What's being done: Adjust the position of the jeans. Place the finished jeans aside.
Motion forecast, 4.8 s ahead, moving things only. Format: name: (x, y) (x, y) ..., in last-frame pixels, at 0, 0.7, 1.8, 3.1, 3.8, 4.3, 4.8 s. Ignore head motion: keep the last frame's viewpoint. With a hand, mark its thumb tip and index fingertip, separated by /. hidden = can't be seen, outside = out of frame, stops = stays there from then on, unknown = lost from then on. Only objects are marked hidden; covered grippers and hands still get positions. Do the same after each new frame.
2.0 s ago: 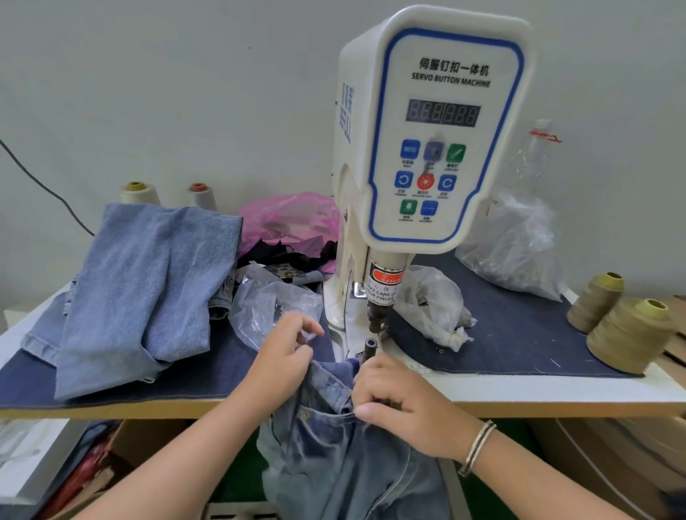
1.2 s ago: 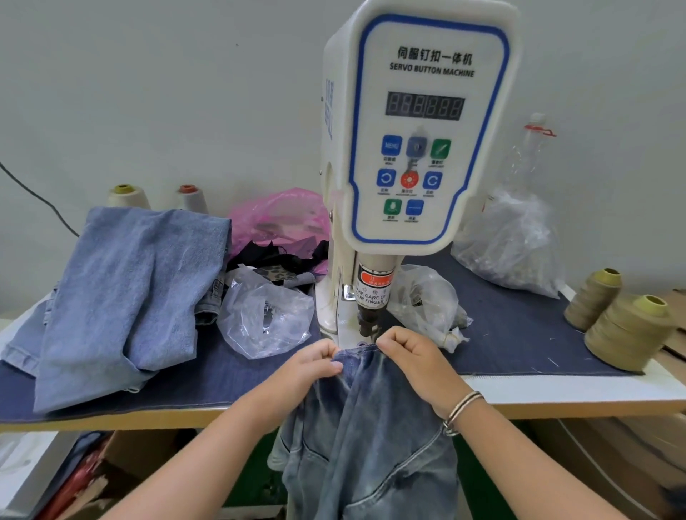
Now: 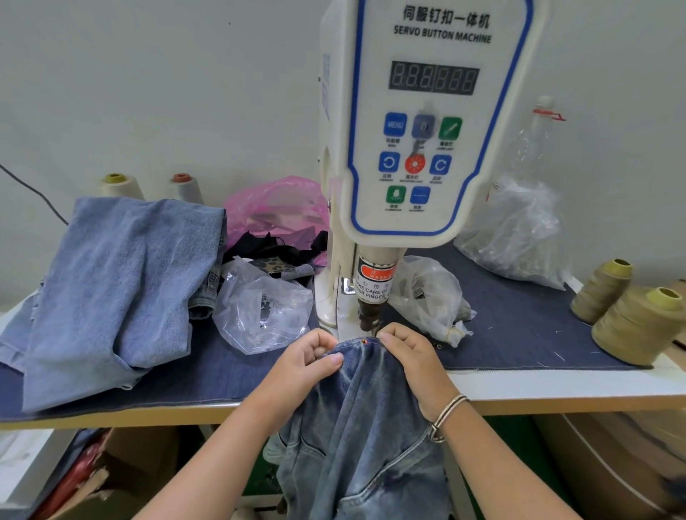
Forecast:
faded gray-blue jeans: (362, 434) (347, 509) (248, 396) outside outside (137, 293) (92, 285)
left hand: (345, 355)/(341, 359) (308, 364)/(338, 385) (63, 34)/outside (86, 231)/(68, 229) unknown
right hand: (377, 335)/(378, 353) (327, 369)/(333, 386) (394, 346)/(378, 332) unknown

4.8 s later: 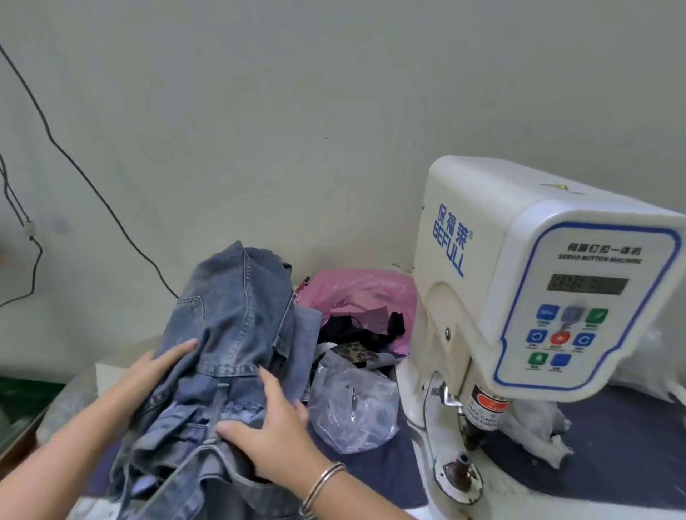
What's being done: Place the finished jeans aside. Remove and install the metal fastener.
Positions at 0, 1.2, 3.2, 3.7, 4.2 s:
faded gray-blue jeans: (220, 375) (197, 387) stops
left hand: (201, 340)/(193, 353) (296, 431)/(312, 382) (362, 495)/(369, 461) unknown
right hand: (211, 419)/(249, 361) (388, 492)/(370, 476) unknown

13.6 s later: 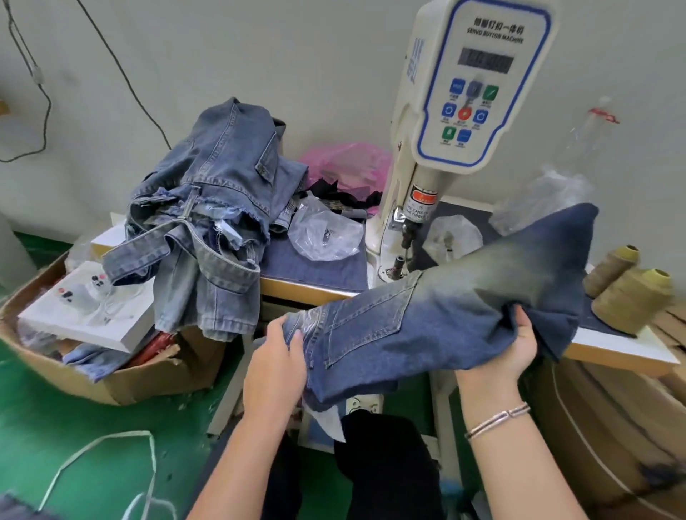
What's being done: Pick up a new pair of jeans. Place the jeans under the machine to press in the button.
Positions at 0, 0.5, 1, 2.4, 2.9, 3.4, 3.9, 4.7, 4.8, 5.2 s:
dark blue jeans: (429, 316) (429, 320) (381, 312) hidden hidden hidden hidden (402, 296) (402, 308) (385, 315)
left hand: (290, 328)/(285, 316) (309, 220)/(312, 198) (318, 173)/(328, 144) unknown

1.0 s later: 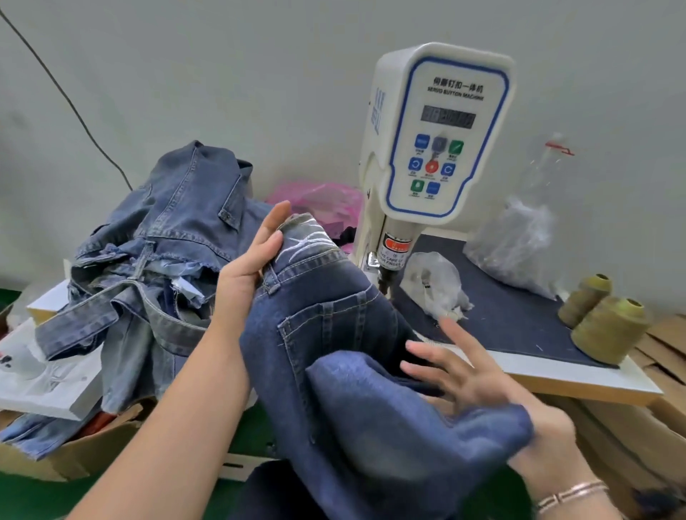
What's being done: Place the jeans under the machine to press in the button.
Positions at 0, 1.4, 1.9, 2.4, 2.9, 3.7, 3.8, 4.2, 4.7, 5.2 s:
dark blue jeans: (359, 386) hidden hidden hidden hidden (381, 361) (383, 372) (365, 373) (361, 379) (369, 380)

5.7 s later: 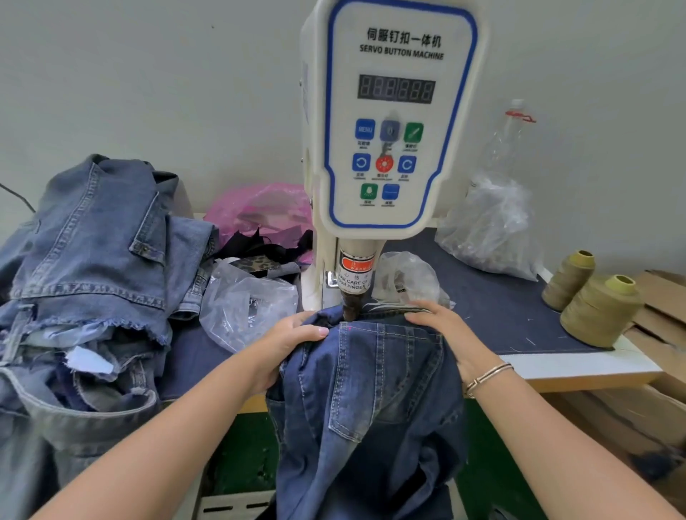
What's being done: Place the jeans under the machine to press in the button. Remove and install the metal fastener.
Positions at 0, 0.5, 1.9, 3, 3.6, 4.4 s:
dark blue jeans: (367, 407) (368, 412) (369, 412) (359, 416) (342, 437) (323, 432)
left hand: (331, 332)/(339, 322) (332, 335)/(340, 319) (332, 336)/(337, 318) (309, 362)/(323, 309) (290, 376)/(291, 377) (278, 364)/(271, 360)
right hand: (403, 316)/(399, 304) (405, 318)/(402, 306) (402, 317)/(397, 308) (382, 338)/(375, 332) (410, 290)/(394, 299) (401, 295)/(405, 293)

